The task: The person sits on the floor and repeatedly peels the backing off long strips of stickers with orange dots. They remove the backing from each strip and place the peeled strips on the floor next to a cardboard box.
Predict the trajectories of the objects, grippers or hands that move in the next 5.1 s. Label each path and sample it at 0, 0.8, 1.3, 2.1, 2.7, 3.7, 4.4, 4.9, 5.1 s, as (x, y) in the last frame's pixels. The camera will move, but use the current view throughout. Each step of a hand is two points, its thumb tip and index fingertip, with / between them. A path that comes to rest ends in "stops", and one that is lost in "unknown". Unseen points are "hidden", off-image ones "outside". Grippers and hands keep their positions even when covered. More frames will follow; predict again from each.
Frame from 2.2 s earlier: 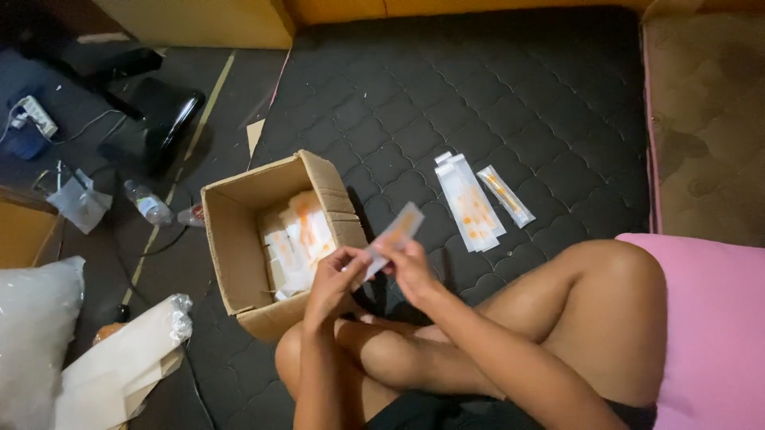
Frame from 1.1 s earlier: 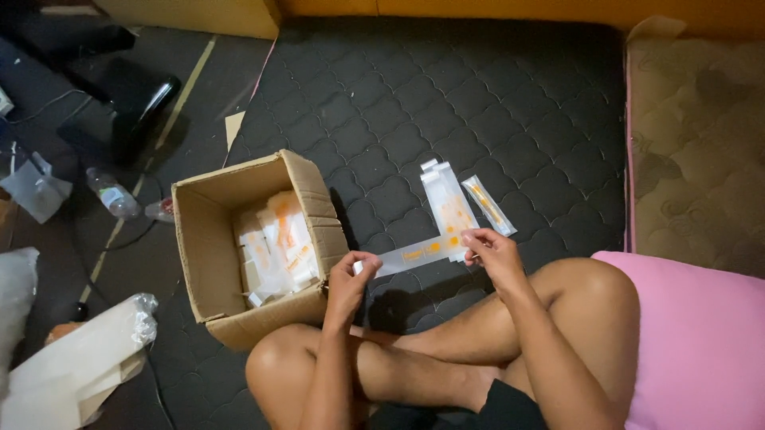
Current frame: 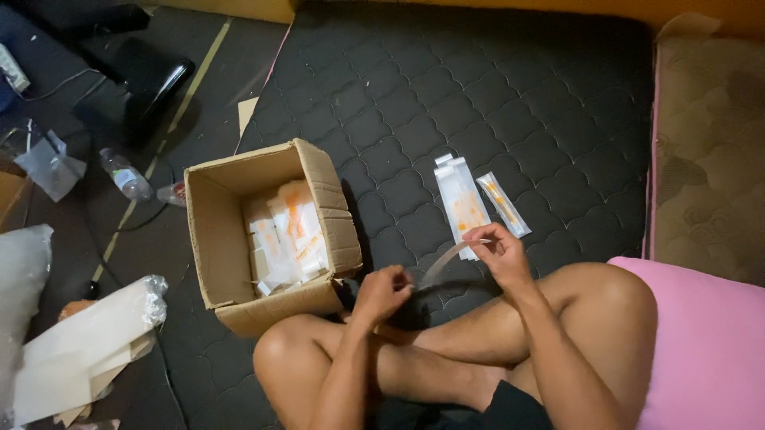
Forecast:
translucent plastic strip with orange print: (447, 256) (437, 268) (425, 268) (425, 271) (444, 257) (443, 256) (445, 254) (459, 274) (444, 281)
left hand: (414, 290)/(407, 284) (416, 223)/(416, 224) (404, 216)/(407, 217) (404, 218)/(407, 219) (381, 249)/(381, 250) (388, 277)/(387, 275) (389, 272)/(387, 269) (422, 299)/(426, 286) (428, 261)/(428, 254)
right hand: (467, 243)/(472, 238) (432, 274)/(437, 247) (433, 300)/(432, 282) (431, 304)/(430, 292) (477, 265)/(483, 258) (476, 249)/(479, 247) (477, 247)/(480, 247) (465, 248)/(469, 244) (430, 267)/(439, 254)

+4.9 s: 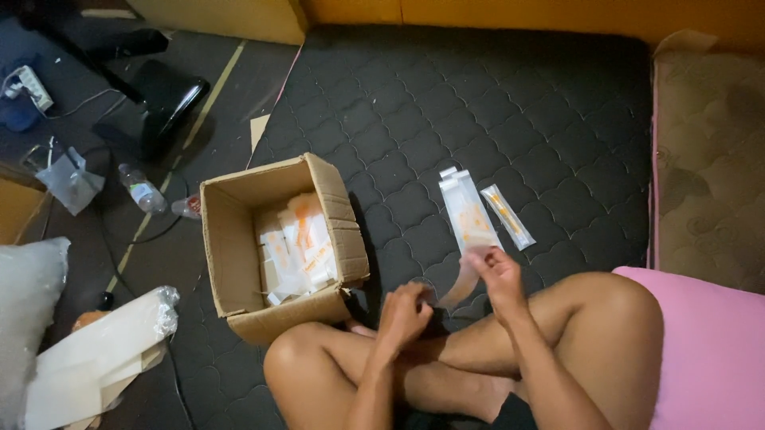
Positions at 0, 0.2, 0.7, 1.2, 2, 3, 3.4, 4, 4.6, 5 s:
translucent plastic strip with orange print: (464, 282) (449, 288) (426, 269) (418, 261) (420, 268) (433, 267) (421, 275) (423, 277) (425, 273) (446, 273)
left hand: (427, 306)/(432, 294) (433, 269)/(434, 262) (409, 230)/(409, 231) (400, 222)/(403, 223) (406, 225)/(409, 225) (427, 240)/(425, 240) (407, 229)/(408, 233) (407, 230)/(409, 234) (398, 231)/(400, 237) (399, 263)/(400, 258)
right hand: (469, 256)/(473, 252) (436, 275)/(444, 262) (439, 295)/(441, 282) (438, 311)/(438, 304) (433, 321)/(429, 321) (436, 259)/(429, 256) (440, 313)/(433, 311) (442, 313)/(435, 313) (445, 310)/(450, 304) (465, 287)/(451, 280)

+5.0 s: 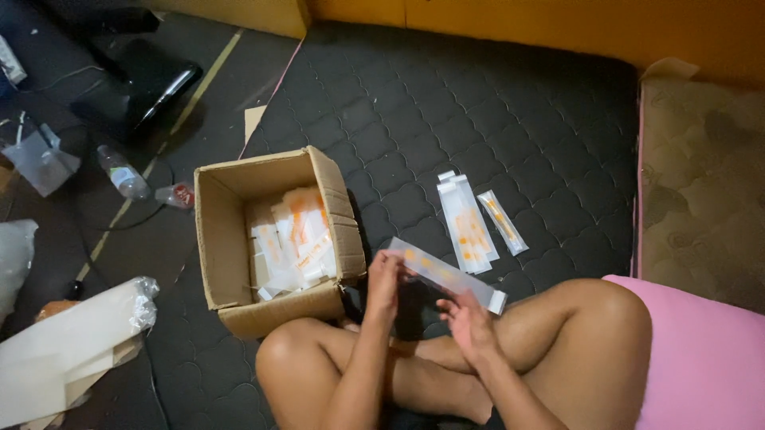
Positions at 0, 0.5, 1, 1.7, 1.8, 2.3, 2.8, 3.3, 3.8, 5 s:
translucent plastic strip with orange print: (446, 275) (434, 278) (435, 266) (437, 266) (436, 266) (462, 265) (443, 296) (426, 274) (424, 275) (453, 268)
left hand: (400, 263)/(401, 258) (410, 285)/(408, 290) (393, 281)/(391, 283) (395, 280)/(393, 280) (394, 280)/(393, 280) (427, 303)/(422, 304) (436, 272)/(436, 273) (412, 236)/(413, 242) (411, 237)/(412, 241) (418, 263)/(413, 261)
right hand: (465, 289)/(449, 282) (433, 278)/(437, 280) (471, 259)/(471, 259) (472, 259)/(472, 258) (472, 259)/(472, 258) (481, 246)/(481, 242) (433, 280)/(440, 266) (438, 314)/(439, 314) (436, 319)/(438, 322) (469, 277)/(469, 282)

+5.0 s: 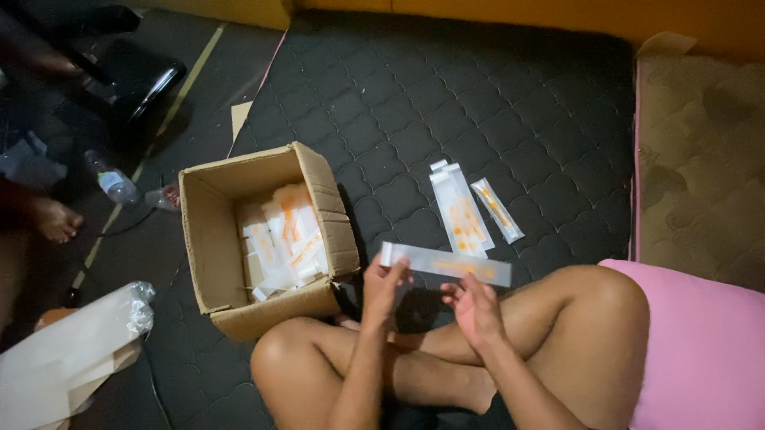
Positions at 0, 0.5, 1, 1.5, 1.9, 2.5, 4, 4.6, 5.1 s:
translucent plastic strip with orange print: (446, 264) (443, 266) (427, 263) (425, 265) (423, 265) (434, 273) (424, 267) stops
left hand: (410, 260)/(405, 259) (408, 284)/(405, 285) (392, 277)/(387, 277) (391, 278)/(386, 278) (392, 279)/(388, 280) (404, 288)/(395, 287) (401, 215)/(402, 216) (395, 215)/(396, 217) (399, 225)/(401, 225)
right hand: (463, 272)/(464, 278) (442, 268)/(442, 270) (471, 252)/(473, 248) (469, 255)/(471, 251) (469, 252)/(471, 249) (473, 247)/(474, 246) (438, 301)/(428, 301) (434, 303)/(425, 306) (432, 301)/(427, 304)

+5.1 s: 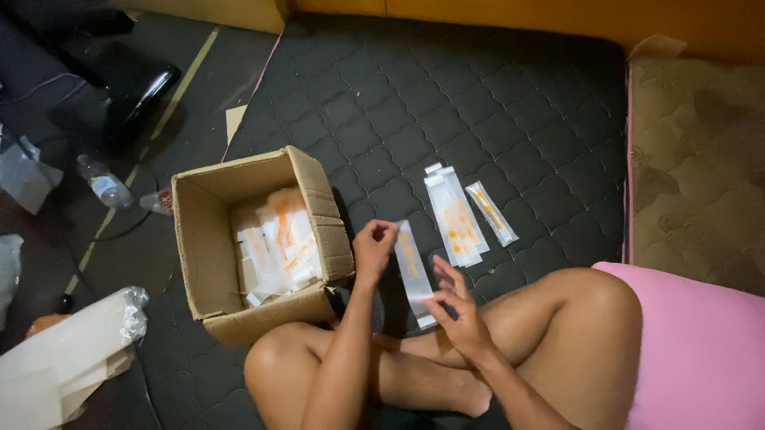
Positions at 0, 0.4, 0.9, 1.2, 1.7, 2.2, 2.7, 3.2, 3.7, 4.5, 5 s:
translucent plastic strip with orange print: (415, 274) (431, 259) (416, 261) (413, 264) (414, 263) (414, 265) (413, 258) (426, 263) (450, 212) (452, 210) (457, 212)
translucent plastic strip with orange print: hidden hidden hidden hidden hidden hidden hidden hidden hidden (233, 210) (284, 248)
left hand: (394, 229)/(396, 229) (406, 238)/(416, 228) (399, 223)/(400, 226) (397, 223)/(400, 229) (395, 224)/(398, 232) (395, 225)/(398, 231) (391, 223)/(395, 231) (409, 234)/(400, 228) (289, 227)/(275, 219) (256, 226)/(253, 227) (301, 241)/(293, 237)
right hand: (426, 305)/(421, 308) (444, 227)/(413, 234) (425, 273)/(414, 274) (425, 318)/(417, 316) (426, 320)/(419, 315) (426, 321)/(419, 316) (432, 314)/(430, 307) (425, 255)/(431, 239) (457, 213)/(462, 208) (456, 216)/(460, 215) (431, 236)/(431, 234)

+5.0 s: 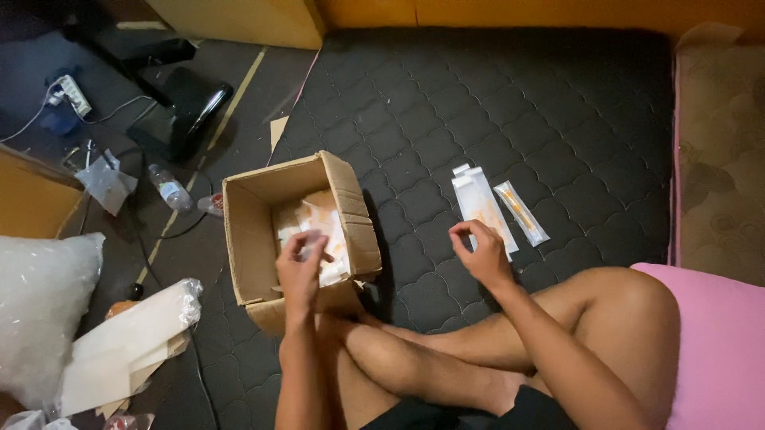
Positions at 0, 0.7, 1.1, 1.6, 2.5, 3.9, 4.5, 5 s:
translucent plastic strip with orange print: (310, 245) (454, 264) (444, 254) (437, 252) (448, 254) (425, 263) stops
left hand: (325, 238)/(318, 234) (428, 286)/(425, 283) (412, 269)/(402, 260) (399, 256)/(396, 257) (404, 271)/(406, 270) (403, 218)/(402, 218) stops
right hand: (451, 236)/(451, 233) (436, 269)/(443, 274) (491, 237)/(493, 239) (485, 244)/(486, 240) (492, 234)/(492, 233) (435, 311)/(439, 284) (437, 311)/(435, 295) (437, 317)/(433, 306)

